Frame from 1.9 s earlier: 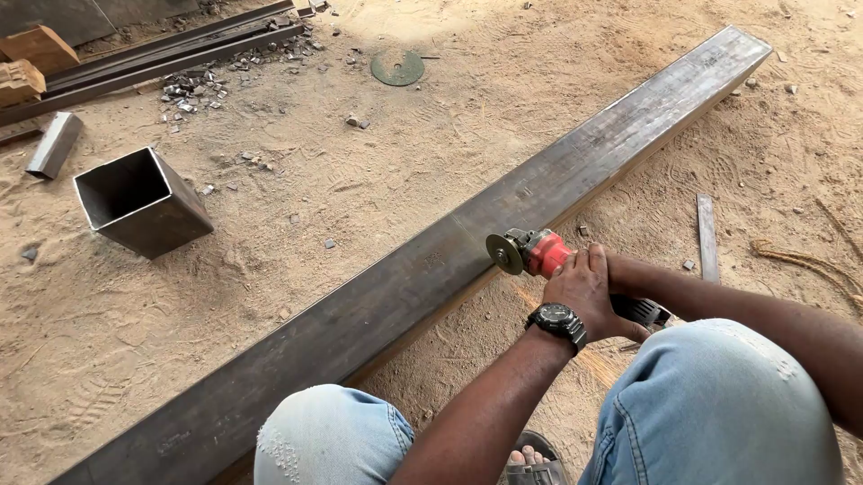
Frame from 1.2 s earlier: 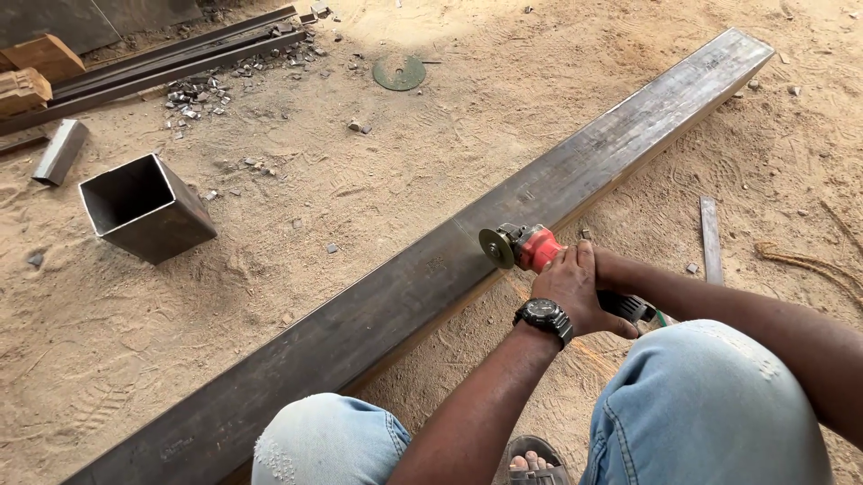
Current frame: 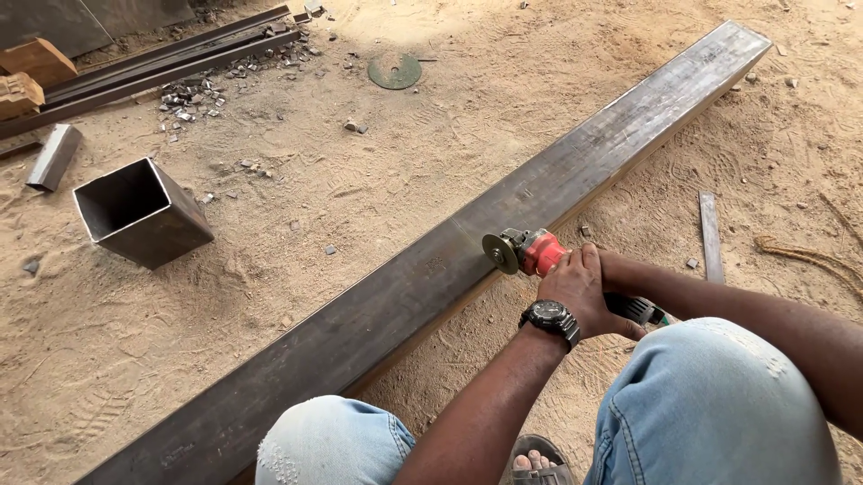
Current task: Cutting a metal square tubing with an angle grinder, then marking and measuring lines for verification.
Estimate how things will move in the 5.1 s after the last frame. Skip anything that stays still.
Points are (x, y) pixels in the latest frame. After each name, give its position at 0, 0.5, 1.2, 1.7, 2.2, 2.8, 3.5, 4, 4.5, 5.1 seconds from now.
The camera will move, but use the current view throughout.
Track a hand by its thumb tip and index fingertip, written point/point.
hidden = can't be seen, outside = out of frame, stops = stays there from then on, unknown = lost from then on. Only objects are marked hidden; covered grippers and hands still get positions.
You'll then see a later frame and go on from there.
red angle grinder: (553, 259) (549, 255) (543, 254) (537, 244) (536, 247) (527, 243) (521, 224) (516, 226) (506, 219) (546, 246)
left hand: (644, 347)/(585, 243) (639, 345)/(581, 241) (634, 341)/(576, 240) (620, 332)/(567, 232) (617, 332)/(564, 235) (606, 327)/(552, 233) (595, 305)/(546, 221) (591, 299)/(540, 220) (574, 294)/(528, 219) (636, 329)/(585, 236)
right hand: (569, 286)/(570, 276) (567, 283)/(567, 271) (571, 291)/(570, 280) (555, 275)/(554, 264) (547, 274)/(548, 268) (537, 272)/(538, 265) (526, 255)/(522, 247) (524, 262)/(521, 252) (516, 256)/(514, 247) (560, 276)/(556, 269)

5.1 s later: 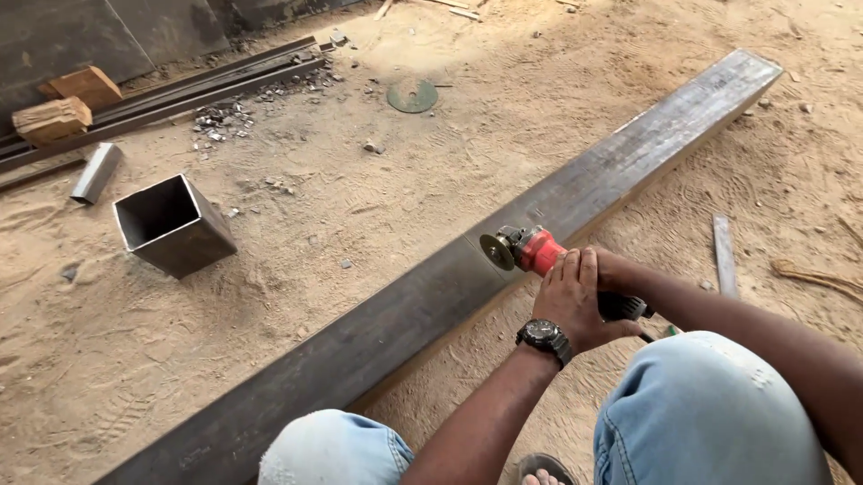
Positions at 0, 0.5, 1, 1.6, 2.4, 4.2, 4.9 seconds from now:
red angle grinder: (549, 257) (550, 273) (526, 252) (604, 237) (625, 318) hidden hidden
left hand: (636, 337)/(584, 246) (641, 359)/(587, 264) (599, 331)/(554, 245) (623, 347)/(646, 332) (545, 379)/(533, 313) (394, 383)/(363, 298) (408, 371)/(361, 292)
right hand: (565, 288)/(562, 282) (562, 297)/(559, 290) (536, 285)/(534, 279) (589, 253)/(600, 259) (617, 367)/(610, 377) unknown

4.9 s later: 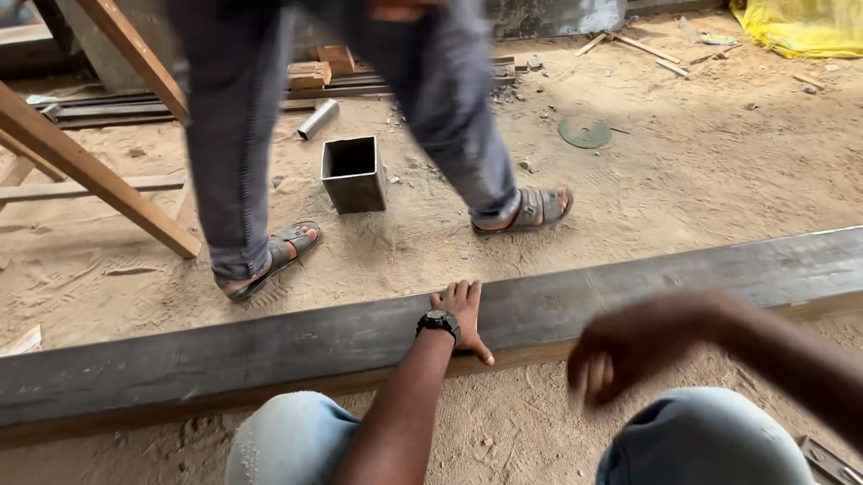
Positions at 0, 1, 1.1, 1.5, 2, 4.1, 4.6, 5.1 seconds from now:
long square steel tube: (499, 317) (499, 317) (499, 317) (499, 317) (517, 295) (489, 363) (488, 292) (487, 248)
left hand: (491, 365)/(477, 280) (491, 341)/(475, 259) (490, 341)/(472, 259) (489, 343)/(465, 271) (494, 348)/(468, 271) unknown
right hand: (589, 404)/(543, 392) (611, 286)/(609, 258) (624, 220)/(631, 168) (665, 356)/(670, 340) (642, 325)/(638, 299) (697, 353)/(692, 361) (656, 261)/(653, 290) (617, 247)/(634, 194)

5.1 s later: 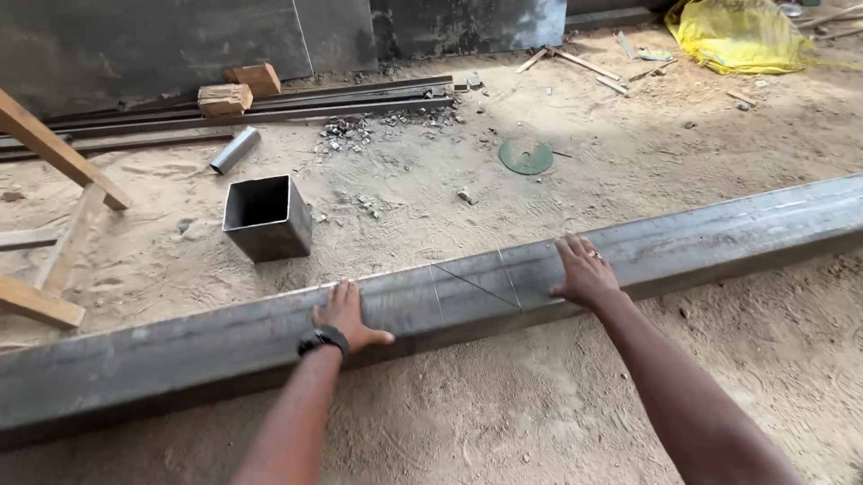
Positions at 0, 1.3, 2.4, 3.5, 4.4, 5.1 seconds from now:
long square steel tube: (405, 307) (386, 318) (401, 384) (391, 383) stops
metal try square: outside outside outside outside (839, 441) (408, 412)
left hand: (389, 338)/(348, 280) (371, 357)/(339, 281) (383, 444)/(373, 380) (401, 467)/(388, 393) (402, 432)/(394, 363) (422, 417)/(409, 381)
right hand: (546, 290)/(560, 233) (549, 309)/(543, 238) (599, 468)/(624, 430) outside outside/(784, 461) (446, 398)/(420, 355)

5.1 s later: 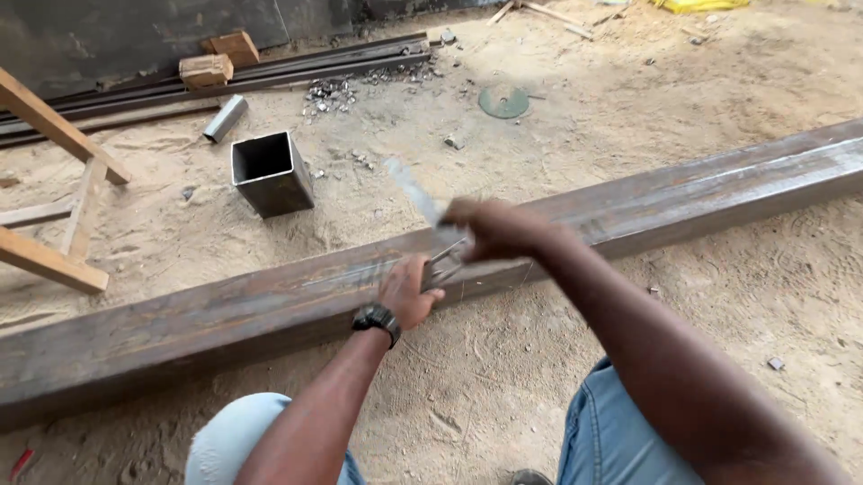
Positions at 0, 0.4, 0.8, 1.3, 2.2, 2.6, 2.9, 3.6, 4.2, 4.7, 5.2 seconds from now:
metal try square: (438, 229) (428, 257) (439, 253) (444, 255) (439, 253) (442, 254) (440, 254) (443, 257) (438, 246) stops
small white chalk stick: hidden (497, 124) (508, 109) (504, 135) (488, 158) (487, 170) (479, 177) (473, 214) (445, 230) (446, 247) (458, 256)
left hand: (442, 294)/(428, 269) (418, 323)/(410, 291) (418, 323)/(417, 289) (416, 330)/(419, 294) (412, 329)/(416, 294) (412, 329)/(416, 294) (412, 327)/(416, 294) (407, 320)/(418, 299) stops
right hand: (462, 258)/(438, 227) (490, 133)/(501, 155) (501, 132)/(493, 116) (497, 144)/(501, 123) (480, 163)/(485, 157) (480, 172)/(484, 169) (484, 179)/(485, 176) (472, 219)/(471, 213) (446, 231)/(445, 225) (450, 251)/(448, 254) (461, 261)/(459, 263)

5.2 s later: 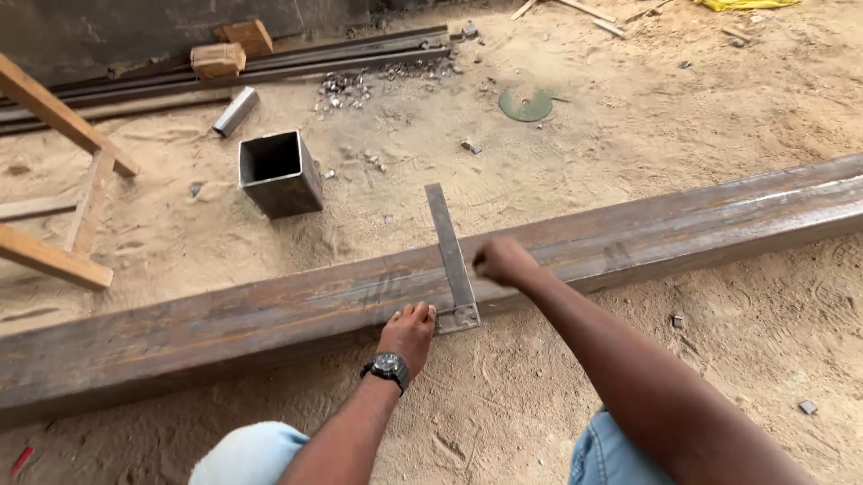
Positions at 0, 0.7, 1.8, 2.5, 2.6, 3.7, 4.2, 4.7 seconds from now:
metal try square: (454, 272) (457, 273) (452, 219) (805, 413) (803, 399) (775, 393) stops
small white chalk stick: (476, 269) (462, 242) (512, 222) hidden hidden (728, 404) stops
left hand: (420, 329)/(427, 314) (425, 328)/(426, 319) (434, 290)/(428, 264) (519, 359)/(521, 313) (515, 363)/(519, 318) (443, 193)/(447, 162) (562, 315)/(577, 293) (642, 448)/(663, 424)
right hand: (479, 273)/(477, 275) (461, 245)/(462, 241) (522, 231)/(517, 227) (779, 432)/(757, 443) (773, 418)/(753, 427) unknown

